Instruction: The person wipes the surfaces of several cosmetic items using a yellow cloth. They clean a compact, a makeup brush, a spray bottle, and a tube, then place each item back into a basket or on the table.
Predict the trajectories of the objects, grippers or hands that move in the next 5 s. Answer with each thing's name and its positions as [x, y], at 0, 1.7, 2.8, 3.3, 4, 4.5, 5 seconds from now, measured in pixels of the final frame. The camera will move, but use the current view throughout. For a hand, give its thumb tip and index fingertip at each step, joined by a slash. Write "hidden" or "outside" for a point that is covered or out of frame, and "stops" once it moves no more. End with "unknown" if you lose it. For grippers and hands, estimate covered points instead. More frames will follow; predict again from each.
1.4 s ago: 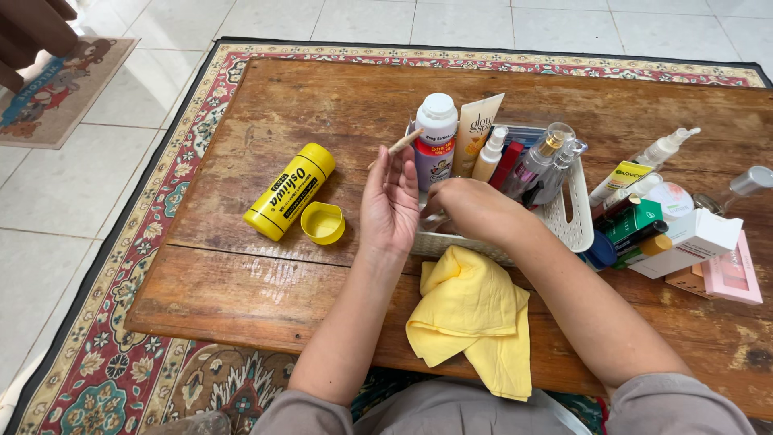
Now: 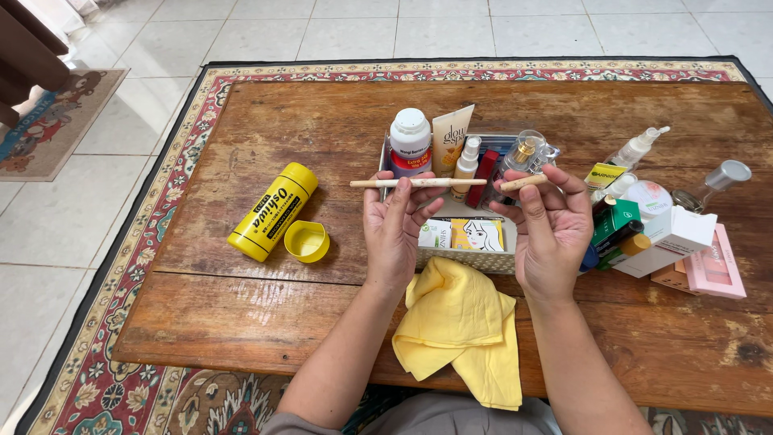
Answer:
beige cosmetic pencil: [418, 182] [420, 187] [426, 199] [458, 211] [642, 317] [637, 294] [677, 317]
beige pencil cap: [524, 182] [502, 192] [490, 211] hidden hidden hidden [704, 323]
left hand: [401, 184]/[394, 175] [403, 186]/[396, 174] [431, 201]/[420, 191] [462, 219]/[460, 200] [444, 213]/[439, 200] [449, 216]/[445, 203] [419, 204]/[413, 194]
right hand: [530, 193]/[543, 168] [501, 202]/[504, 183] [504, 210]/[495, 213] [481, 236]/[486, 229] [663, 338]/[668, 323] [656, 307]/[660, 295] [528, 344]/[533, 307]

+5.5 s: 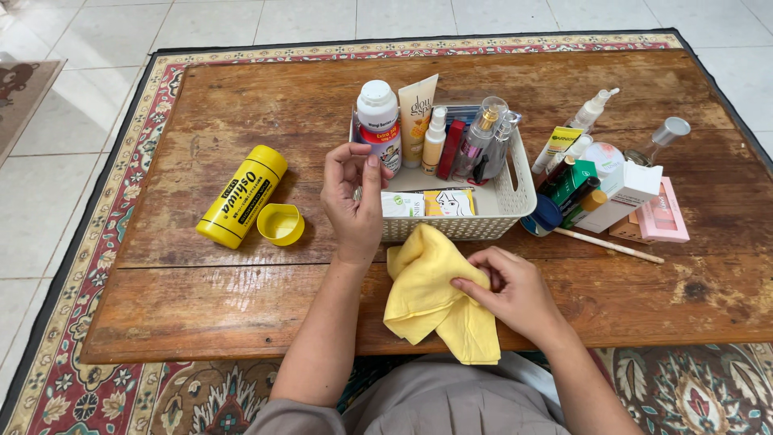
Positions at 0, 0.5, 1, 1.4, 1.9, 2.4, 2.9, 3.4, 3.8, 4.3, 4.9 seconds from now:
yellow cloth: [440, 290] [520, 240] [564, 208] [554, 208] [541, 209] [542, 211] [538, 211] [542, 209] [524, 196] [483, 123] [410, 244]
blue sachet: hidden hidden hidden hidden [348, 131] [292, 113] [320, 164] stops
purple and white powder bottle: [379, 127] [379, 127] [379, 127] [379, 127] [379, 127] [379, 127] [379, 127] [381, 130] [334, 86] [449, 164] [415, 155]
left hand: [373, 159]/[368, 151] [359, 155]/[354, 148] [365, 151]/[354, 142] [386, 158]/[376, 141] [342, 134]/[332, 138] [265, 92]/[267, 102] [301, 120]/[283, 118] [397, 136]/[370, 96] [319, 78]/[322, 57] [419, 116]/[449, 112] [365, 109]/[434, 121]
right hand: [456, 286]/[469, 267] [580, 227]/[585, 203] [601, 143]/[588, 127] [591, 145]/[574, 130] [586, 156]/[567, 146] [586, 162]/[570, 154] [586, 161]/[570, 154] [588, 159]/[571, 149] [576, 148]/[557, 128] [438, 178]/[511, 107] [407, 279]/[420, 260]

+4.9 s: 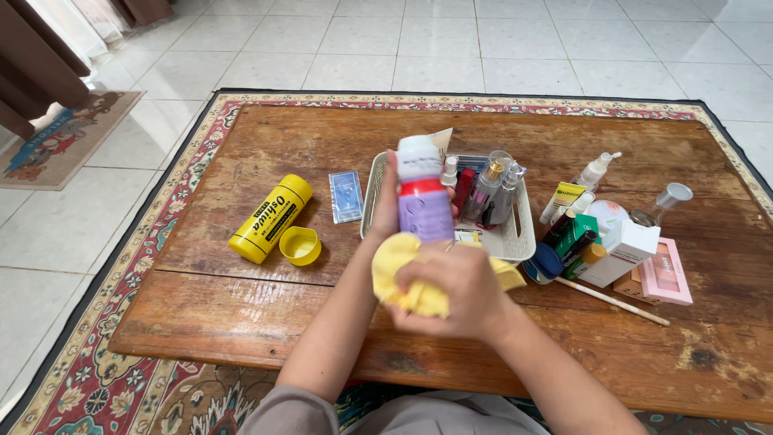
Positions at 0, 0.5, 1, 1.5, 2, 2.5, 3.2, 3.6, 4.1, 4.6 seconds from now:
yellow cloth: [411, 273] [504, 139] [529, 150] [504, 151] [534, 162] [414, 157] [421, 152] [428, 171] [462, 197] [485, 220]
purple and white powder bottle: [424, 196] [445, 219] [472, 215] [476, 230] [482, 212] [392, 142] [377, 153] [367, 152] [388, 149] [434, 180]
left hand: [384, 153]/[444, 168] [451, 148]/[477, 153] [503, 215]/[499, 162] [504, 228]/[491, 154] [503, 207]/[497, 150] [366, 121]/[411, 121] [344, 101]/[397, 108] [344, 104]/[379, 112] [363, 105]/[387, 103] [418, 137]/[434, 141]
right hand: [403, 304]/[416, 287] [485, 159]/[559, 100] [524, 109]/[505, 107] [484, 161]/[520, 146] [531, 119]/[517, 106] [415, 209]/[417, 186] [376, 236]/[429, 146] [397, 199]/[440, 183] [385, 234]/[424, 211] [511, 214]/[503, 200]

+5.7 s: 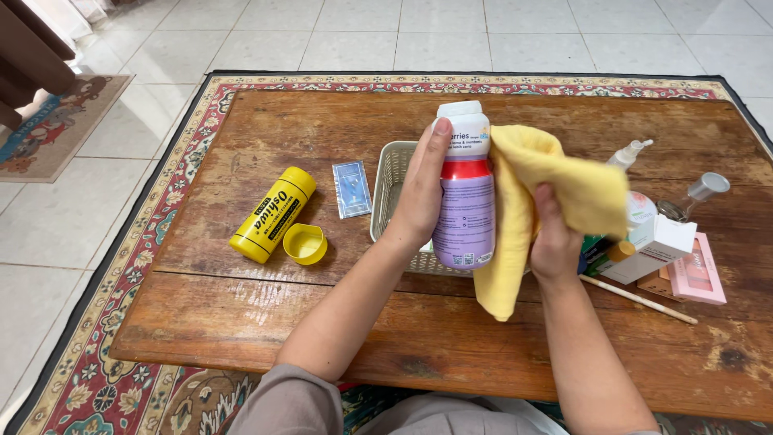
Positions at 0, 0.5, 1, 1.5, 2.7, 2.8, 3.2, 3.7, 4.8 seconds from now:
yellow cloth: [531, 199] [514, 221] [555, 196] [586, 181] [519, 136] [520, 136] [492, 159] [529, 161] [519, 187]
purple and white powder bottle: [464, 187] [472, 192] [492, 215] [493, 231] [499, 194] [500, 195] [455, 177] [472, 175] [458, 179]
left hand: [440, 124]/[474, 126] [466, 136]/[486, 132] [474, 158]/[484, 123] [539, 232]/[508, 134] [503, 217]/[461, 101] [501, 215]/[475, 100] [464, 186]/[436, 89] [501, 197]/[450, 78] [477, 205]/[474, 142]
right hand: [549, 186]/[540, 162] [498, 238]/[513, 212] [558, 206]/[568, 158] [596, 161]/[586, 138] [529, 125]/[540, 129] [544, 116]/[551, 120] [481, 166]/[501, 134] [577, 109]/[552, 85] [465, 215]/[475, 147]

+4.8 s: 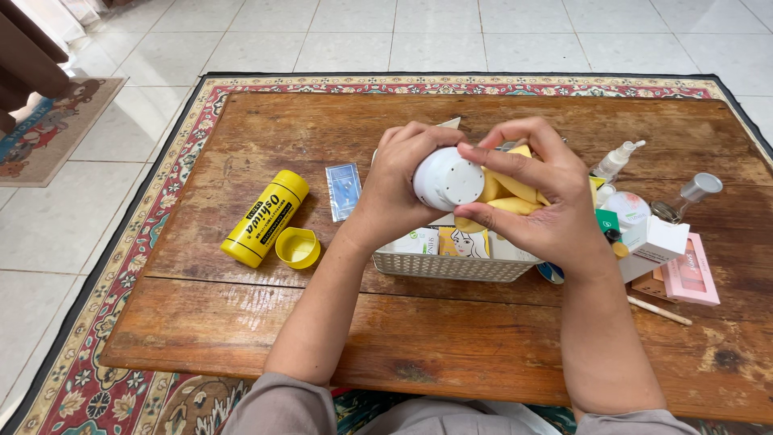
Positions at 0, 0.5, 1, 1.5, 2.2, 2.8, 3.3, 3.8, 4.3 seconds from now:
yellow cloth: [507, 188] [501, 188] [549, 165] [501, 162] [537, 169] [455, 177] [452, 173] [466, 177] [460, 220]
purple and white powder bottle: [447, 181] [439, 169] [412, 165] [463, 219] [463, 208] [393, 152] [409, 167] [403, 173] [389, 159]
left hand: [468, 207]/[463, 144] [472, 178]/[449, 131] [458, 169]/[428, 117] [501, 222]/[473, 146] [486, 194]/[479, 145] [356, 103]/[393, 100] [344, 106]/[399, 97] [351, 119]/[406, 100] [367, 142]/[364, 103]
right hand: [454, 218]/[462, 150] [439, 204]/[466, 144] [565, 141]/[573, 103] [498, 155]/[512, 127] [607, 102]/[574, 94] [440, 197]/[456, 181] [474, 219]/[452, 114] [457, 198]/[435, 145] [451, 164]/[434, 161]

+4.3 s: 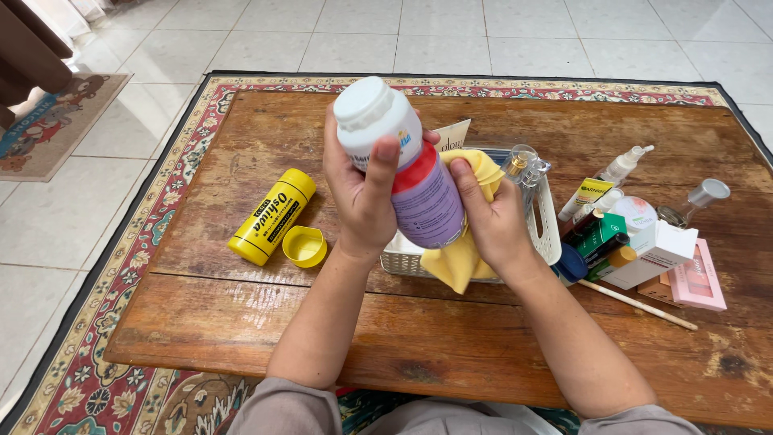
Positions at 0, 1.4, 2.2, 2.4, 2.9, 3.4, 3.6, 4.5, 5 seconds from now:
yellow cloth: [469, 224] [499, 175] [517, 180] [546, 167] [517, 173] [533, 185] [548, 189] [545, 190] [516, 191]
purple and white powder bottle: [403, 163] [393, 157] [460, 183] [468, 192] [474, 197] [479, 207] [477, 220] [496, 201] [478, 196]
left hand: [384, 146]/[378, 107] [331, 115]/[390, 113] [467, 173]/[472, 133] [461, 161]/[474, 127] [466, 165]/[456, 103] [484, 185]/[482, 114] [509, 231]/[496, 121] [504, 224]/[491, 118] [490, 220]/[472, 104]
right hand: [461, 168]/[443, 164] [484, 179]/[476, 126] [510, 172]/[544, 171] [532, 162]/[574, 133] [509, 175]/[541, 155] [539, 186]/[560, 158] [553, 151]/[578, 115] [560, 136]/[557, 117] [516, 159]/[543, 125]

